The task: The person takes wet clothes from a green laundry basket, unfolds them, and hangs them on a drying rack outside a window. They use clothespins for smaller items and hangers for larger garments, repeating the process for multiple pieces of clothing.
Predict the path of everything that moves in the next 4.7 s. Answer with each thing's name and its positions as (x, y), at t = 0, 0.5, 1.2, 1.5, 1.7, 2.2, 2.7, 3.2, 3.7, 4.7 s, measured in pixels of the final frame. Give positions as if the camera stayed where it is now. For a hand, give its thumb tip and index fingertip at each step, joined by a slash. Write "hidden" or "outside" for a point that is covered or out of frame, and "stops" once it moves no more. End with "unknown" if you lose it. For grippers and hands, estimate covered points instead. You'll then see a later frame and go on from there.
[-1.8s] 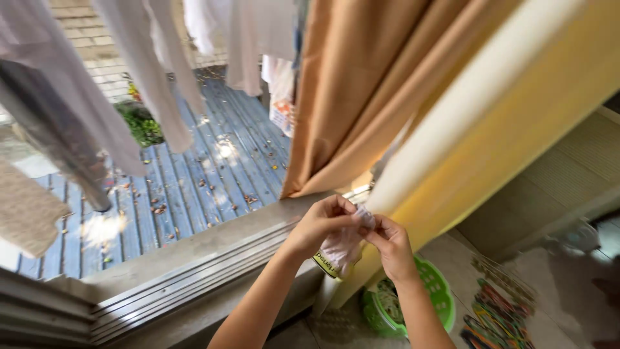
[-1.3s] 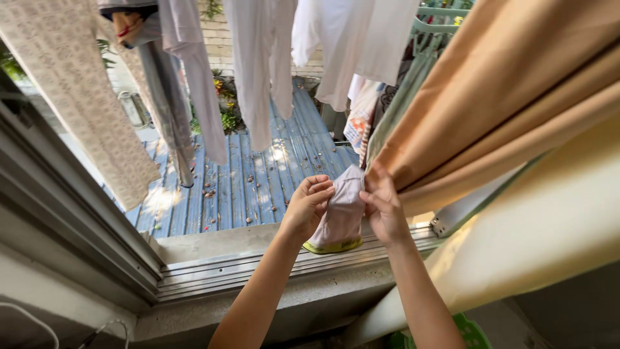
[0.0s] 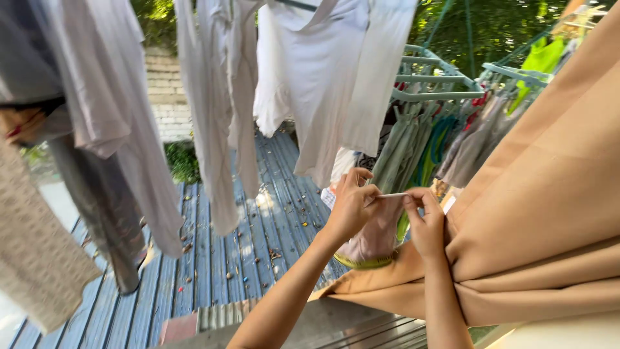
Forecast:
small pale underwear with yellow-green waistband: (372, 233) (374, 209) (378, 172) (388, 171) (391, 167) (385, 161) stops
left hand: (377, 204)/(375, 201) (391, 169)/(384, 173) (386, 136)/(385, 139) (390, 129)/(389, 131) (393, 123)/(391, 125) (380, 134)/(379, 131) (326, 289)/(330, 278) outside outside outside
right hand: (401, 199)/(400, 196) (415, 149)/(413, 141) (396, 110)/(402, 113) (398, 105)/(402, 109) (401, 106)/(403, 109) (386, 123)/(412, 114) (353, 302)/(362, 273) outside outside outside

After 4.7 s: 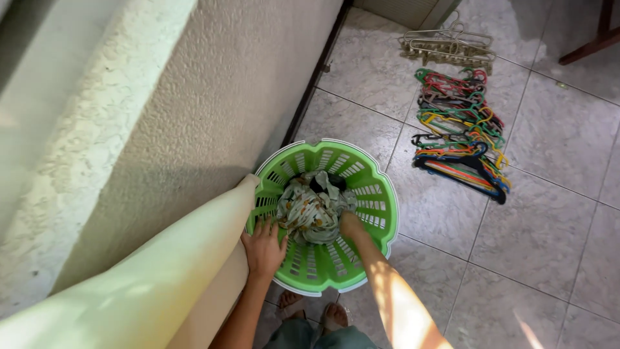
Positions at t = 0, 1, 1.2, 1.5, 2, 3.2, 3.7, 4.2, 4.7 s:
small white tank top: (334, 202) (322, 212) (373, 227) outside hidden hidden hidden hidden hidden
left hand: (285, 233)/(277, 221) (360, 289)/(310, 237) (345, 300)/(351, 291) unknown
right hand: (343, 224)/(342, 218) (372, 217)/(368, 200) (497, 289)/(478, 235) unknown

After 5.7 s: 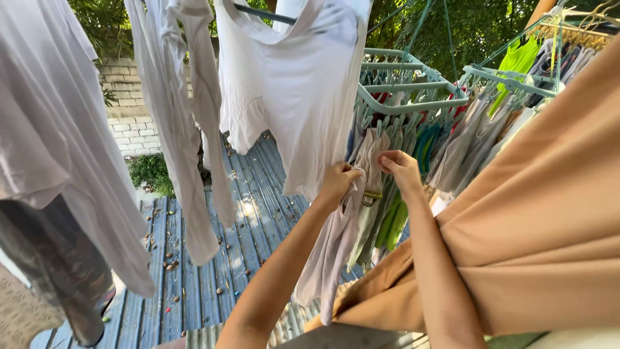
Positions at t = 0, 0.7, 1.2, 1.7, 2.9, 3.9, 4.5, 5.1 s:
small white tank top: (329, 244) (329, 211) (329, 214) (333, 214) (378, 185) (367, 189) (354, 190) (368, 189)
teal rectangular clothespin rack: (405, 84) (405, 84) (405, 85) (401, 87) (402, 87) (398, 86) (393, 88) (392, 86)
left hand: (363, 174)/(358, 175) (347, 148)/(343, 151) (344, 154)/(339, 156) (353, 161)/(348, 161) (393, 120)/(389, 125) (374, 150)/(372, 143) (377, 135)/(370, 137) (376, 121)/(374, 123)
right hand: (382, 157)/(381, 154) (366, 143)/(366, 141) (380, 128)/(387, 124) (399, 116)/(402, 117) (409, 116)/(410, 118) (379, 113)/(391, 114) (382, 112)/(390, 111) (386, 112)/(388, 110)

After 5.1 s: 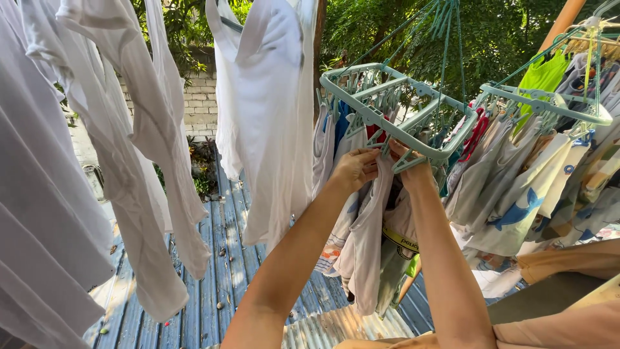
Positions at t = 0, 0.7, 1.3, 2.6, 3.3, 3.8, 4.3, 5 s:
small white tank top: (366, 233) (355, 216) hidden hidden hidden hidden hidden hidden
left hand: (378, 149)/(375, 152) (286, 292)/(282, 269) outside outside outside outside outside outside
right hand: (389, 140)/(392, 138) (337, 225)/(349, 217) outside outside outside outside outside outside

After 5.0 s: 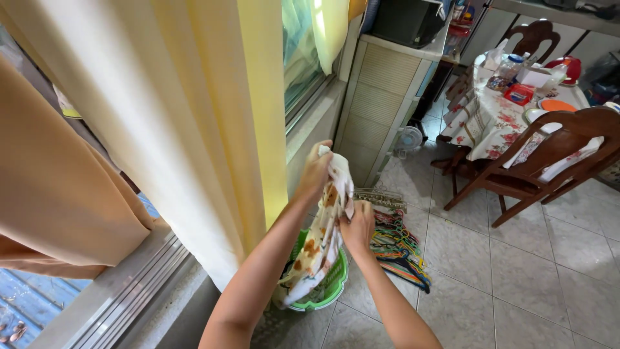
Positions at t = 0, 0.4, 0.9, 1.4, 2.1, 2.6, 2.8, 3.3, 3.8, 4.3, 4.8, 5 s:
white bear-print pants: (320, 233) (319, 239) (341, 222) (333, 221) (342, 240) (321, 229) (326, 226) (327, 222) (352, 221) (341, 223) (329, 217) (337, 218)
left hand: (333, 154)/(334, 143) (342, 233)/(326, 193) (331, 165)/(330, 166) (311, 203)/(311, 201) (336, 206)/(353, 209) (341, 210)/(348, 211) (339, 211)/(344, 212) (338, 210)/(339, 209) (296, 198)/(294, 200) (361, 177)/(367, 160) (308, 146)/(311, 135) (309, 166)/(317, 168)
right hand: (347, 215)/(351, 211) (363, 186)/(356, 190) (385, 227)/(391, 219) (362, 187)/(352, 191) (360, 227)/(361, 207) (332, 219)/(324, 206) (348, 213)/(348, 198) (336, 215)/(329, 199) (415, 188)/(411, 187) (365, 188)/(363, 175) (391, 229)/(389, 219) (421, 214)/(414, 212)

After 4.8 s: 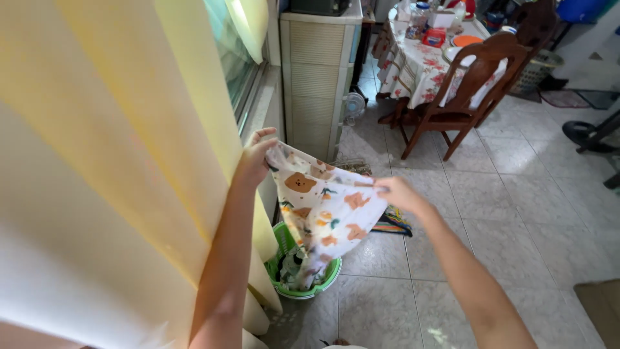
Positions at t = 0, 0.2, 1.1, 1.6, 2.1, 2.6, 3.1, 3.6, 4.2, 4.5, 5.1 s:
white bear-print pants: (322, 207) (327, 207) (357, 198) (340, 224) (334, 225) (347, 212) (346, 172) (384, 163) (409, 188) (423, 209) outside
black plastic hanger: (390, 225) (390, 225) (390, 225) (390, 225) (383, 222) (383, 180) (383, 152) (409, 116) (469, 90) (432, 154) (439, 319)
left hand: (275, 144)/(274, 132) (280, 164)/(288, 163) (351, 191)/(349, 182) (340, 221)/(339, 217) (334, 230)/(328, 217) (339, 207)/(339, 200) (335, 156)/(335, 152) (373, 139)/(370, 138) (449, 134)/(436, 144) (426, 202)/(421, 223) outside
right hand: (376, 197)/(371, 189) (397, 175)/(391, 175) (426, 207)/(421, 205) (401, 219)/(402, 217) (389, 217)/(389, 215) (395, 180)/(397, 178) (392, 150)/(388, 144) (413, 117)/(416, 108) (390, 164)/(379, 165) (411, 133)/(396, 126) (433, 237)/(415, 230)

